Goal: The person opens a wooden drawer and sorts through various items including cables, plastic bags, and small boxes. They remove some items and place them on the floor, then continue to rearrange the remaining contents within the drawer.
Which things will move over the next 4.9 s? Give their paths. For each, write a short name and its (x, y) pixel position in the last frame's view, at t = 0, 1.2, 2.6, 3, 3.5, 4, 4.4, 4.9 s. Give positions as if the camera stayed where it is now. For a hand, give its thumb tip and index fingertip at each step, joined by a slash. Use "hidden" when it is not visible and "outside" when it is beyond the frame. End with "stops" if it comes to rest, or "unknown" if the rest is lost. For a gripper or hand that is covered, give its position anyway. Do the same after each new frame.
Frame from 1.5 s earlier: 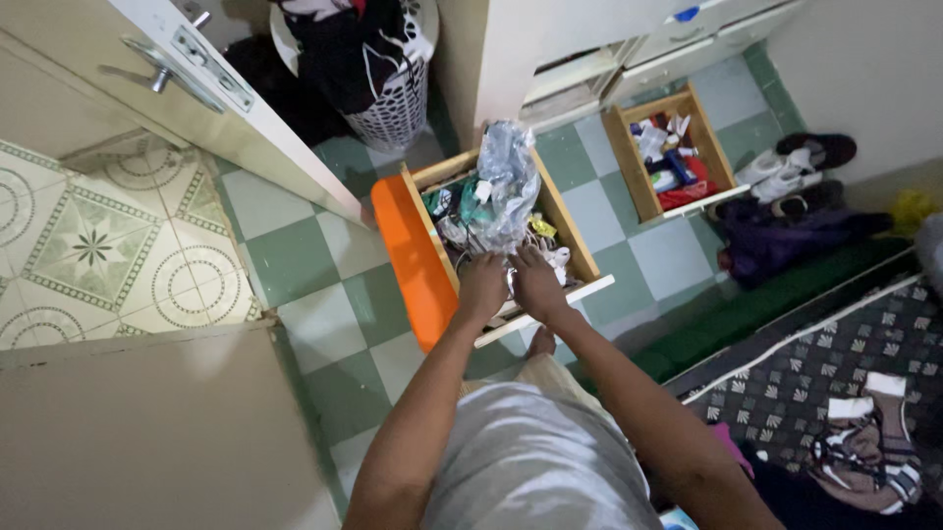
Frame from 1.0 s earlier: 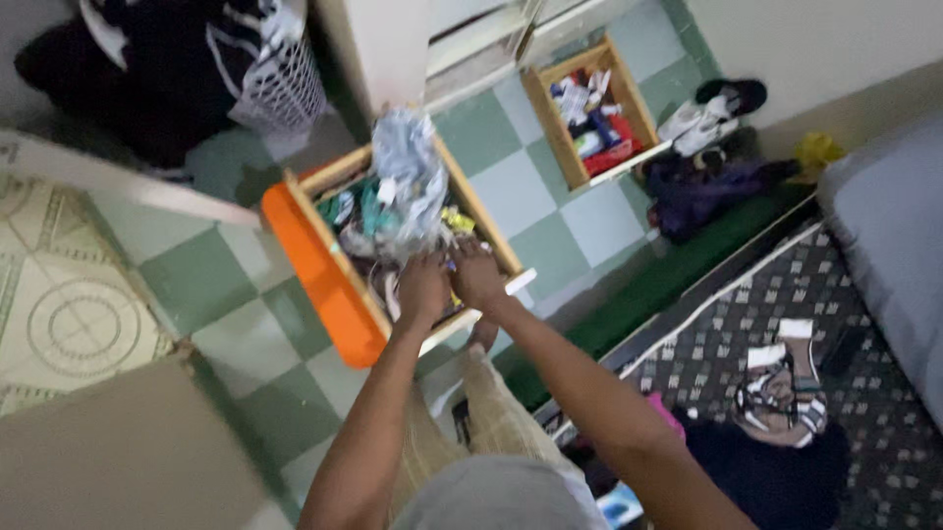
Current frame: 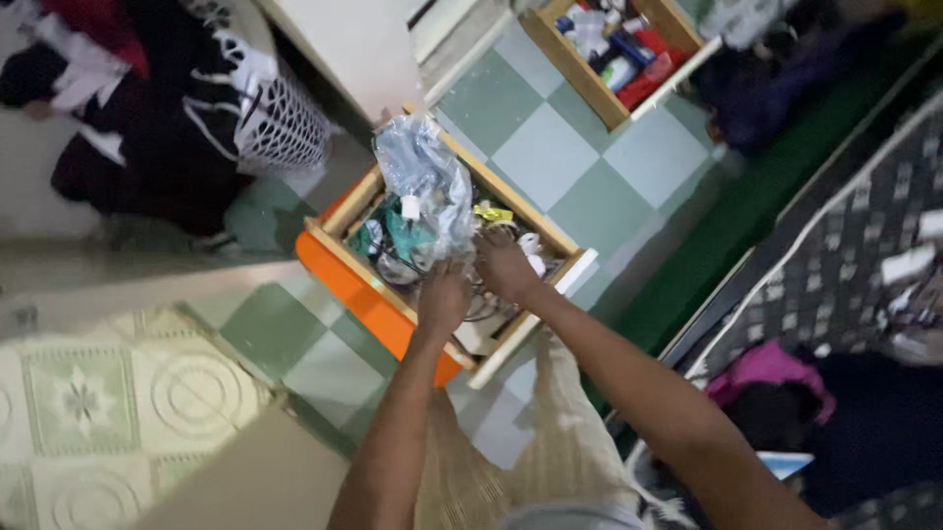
crumpled clear plastic bag: (427, 180) (495, 203) (461, 196) (471, 210) (467, 224) (459, 220) (455, 230) (463, 240)
left hand: (466, 286)/(465, 272) (489, 229)/(490, 205) (444, 250)/(417, 235) (436, 243)/(386, 250) (435, 226)/(394, 222) (447, 189)/(402, 174) (436, 209)/(410, 204) (432, 209)/(421, 210)
right hand: (479, 271)/(476, 250) (505, 252)/(504, 230) (436, 262)/(431, 220) (513, 230)/(513, 215) (461, 238)/(483, 189) (468, 225)/(477, 172) (476, 213)/(463, 177) (476, 231)/(473, 195)

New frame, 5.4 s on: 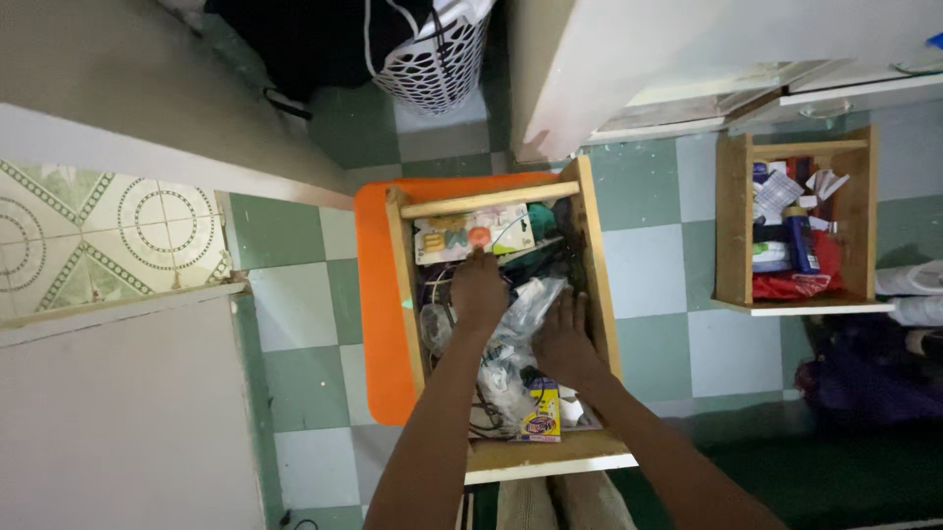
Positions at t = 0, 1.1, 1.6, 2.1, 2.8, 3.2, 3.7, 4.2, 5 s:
wooden drawer of cables and clutter: (504, 317) (504, 317) (504, 317) (504, 317) (504, 317) (504, 317) (514, 320) (492, 312) (573, 319)
crumpled clear plastic bag: (516, 342) (543, 312) (550, 302) (573, 308) (607, 313) stops
left hand: (493, 274)/(491, 266) (519, 325)/(496, 292) (549, 327)/(550, 291) (546, 320)/(535, 287) (608, 321)/(589, 288) (627, 307)/(602, 273) (563, 316)/(540, 295) (418, 335)/(404, 344) (505, 356)/(484, 349)
right hand: (534, 337)/(554, 307) (533, 336)/(554, 287) (556, 316)/(555, 298) (589, 308)/(577, 298) (695, 316)/(684, 311) (756, 335)/(748, 334) (602, 316)/(613, 288) (581, 291)/(600, 252) (662, 288)/(667, 255)

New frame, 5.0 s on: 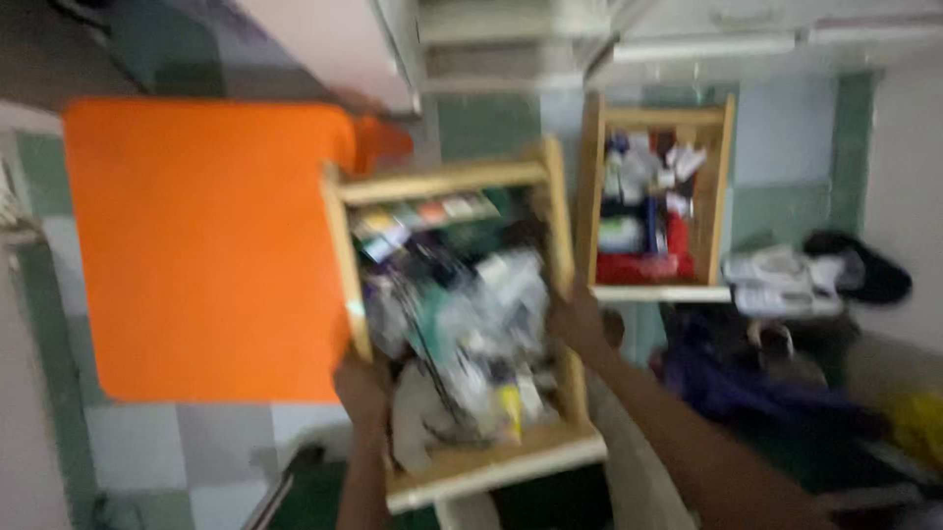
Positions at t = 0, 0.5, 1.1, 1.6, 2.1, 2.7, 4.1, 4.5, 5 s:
wooden drawer of cables and clutter: (460, 321) (486, 296) (449, 285) (440, 283) (438, 289) (434, 319) stops
crumpled clear plastic bag: (491, 317) (491, 317) (491, 317) (491, 317) (491, 317) (491, 317) (491, 317) (491, 317) (463, 332)
orange plastic table: (209, 250) (209, 250) (209, 250) (209, 250) (209, 250) (23, 416) outside stops
left hand: (379, 355)/(357, 345) (402, 301)/(396, 297) (376, 293)/(365, 283) (363, 295)/(352, 296) (370, 302)/(353, 297) (220, 397)/(159, 344) (164, 344)/(111, 309) (426, 322)/(415, 301) (422, 322)/(413, 309)
right hand: (557, 298)/(567, 264) (565, 286)/(589, 260) (517, 285)/(537, 258) (502, 294)/(528, 264) (499, 279)/(521, 256) (288, 393)/(298, 351) (412, 324)/(411, 310) (466, 307)/(461, 288) (476, 333)/(480, 317)

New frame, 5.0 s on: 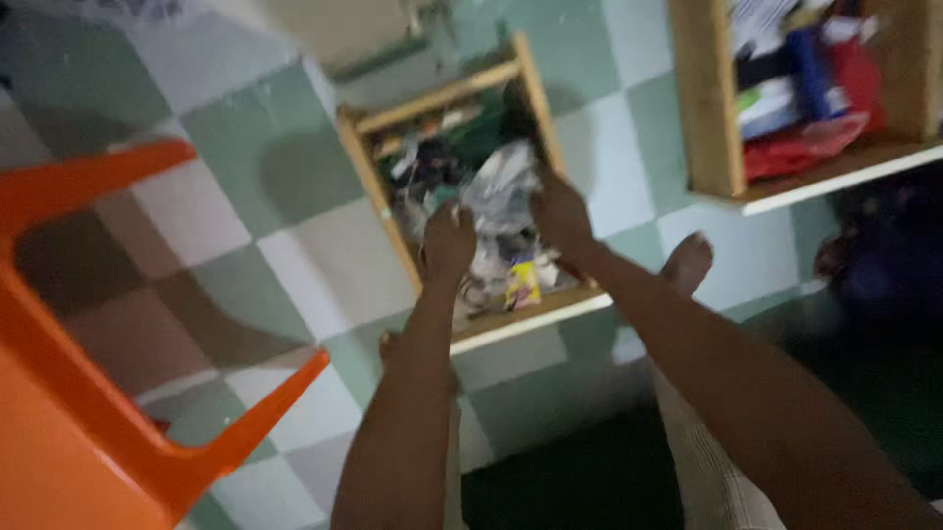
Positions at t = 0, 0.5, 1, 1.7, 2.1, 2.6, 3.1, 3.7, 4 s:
crumpled clear plastic bag: (501, 191) (509, 178) (492, 191) (503, 176) (506, 175) (502, 179) (519, 202) (535, 212) (532, 210)
black wire rack: hidden hidden hidden (446, 211) (445, 207) (444, 226) (456, 210) (469, 249) (473, 231)
left hand: (470, 215)/(458, 205) (469, 211)/(471, 210) (486, 228)/(480, 221) (465, 225)/(438, 211) (469, 227)/(456, 224) (446, 221)/(430, 219) (473, 225)/(471, 221) (482, 231)/(477, 215) (489, 223)/(490, 211)
right hand: (534, 210)/(533, 192) (475, 209)/(476, 185) (491, 226)/(486, 212) (486, 247)/(506, 205) (477, 247)/(495, 206) (498, 231)/(503, 220) (517, 244)/(518, 234) (520, 258)/(521, 252) (503, 242)/(529, 234)

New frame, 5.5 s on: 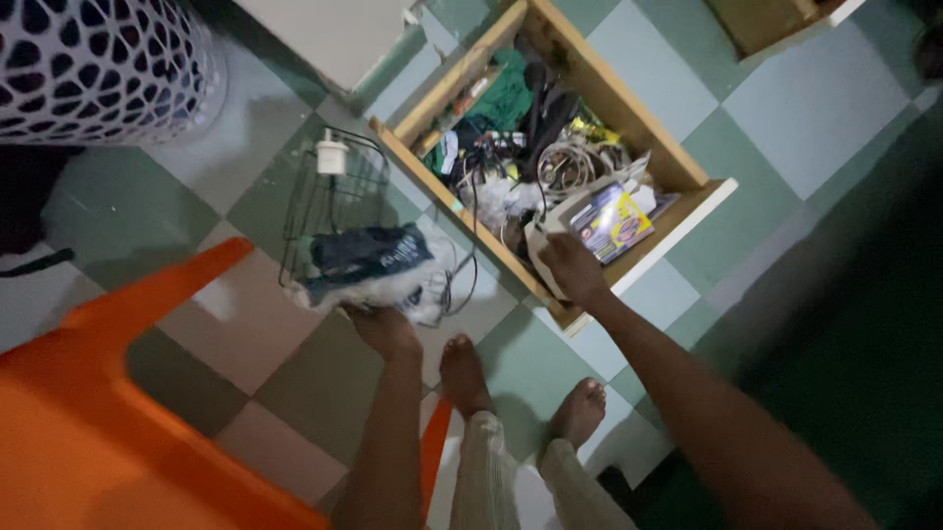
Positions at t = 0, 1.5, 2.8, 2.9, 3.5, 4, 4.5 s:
crumpled clear plastic bag: (368, 272) (365, 208) stops
black cable with white plug: (449, 272) (428, 242) stops
left hand: (365, 297)/(344, 293) (469, 207)/(453, 194) (493, 193)/(481, 157) (500, 207)/(500, 169) (498, 204)/(488, 173) stops
right hand: (543, 253)/(551, 240) (503, 215)/(512, 186) (502, 199)/(524, 180) (507, 196)/(528, 175) (502, 194)/(526, 176) (513, 209)/(518, 185) (496, 189)/(518, 163)

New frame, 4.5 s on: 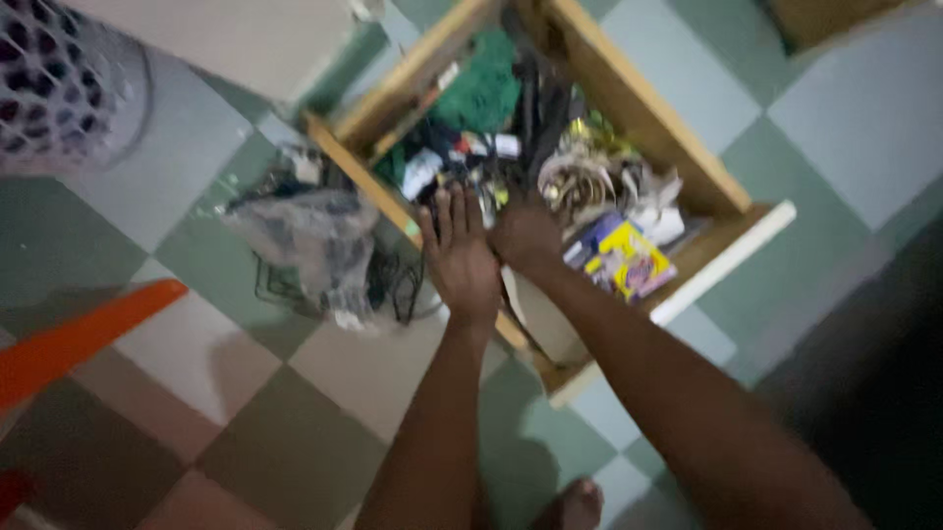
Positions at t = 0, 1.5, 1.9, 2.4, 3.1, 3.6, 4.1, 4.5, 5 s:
small yellow and purple box: (622, 259) (622, 259) (622, 259) (622, 259) (622, 259) (622, 259) (656, 211) (643, 238) hidden
tangled bundle of small cables: (474, 169) (483, 163) (492, 152) (507, 146) (525, 116) (524, 140) (473, 148) (477, 154) (459, 138)
left hand: (478, 244)/(463, 202) (474, 214)/(466, 182) (513, 206)/(502, 174) (516, 170)/(501, 142) (579, 143)/(478, 135) (553, 159)/(494, 127) (495, 161)/(444, 140) (536, 162)/(456, 132) (525, 155)/(448, 127)
right hand: (484, 225)/(511, 192) (505, 215)/(528, 187) (531, 175)/(543, 168) (528, 166)/(562, 165) (559, 163)/(574, 131) (634, 162)/(611, 131) (666, 220)/(677, 134) (626, 193)/(633, 177) (605, 190)/(609, 162)

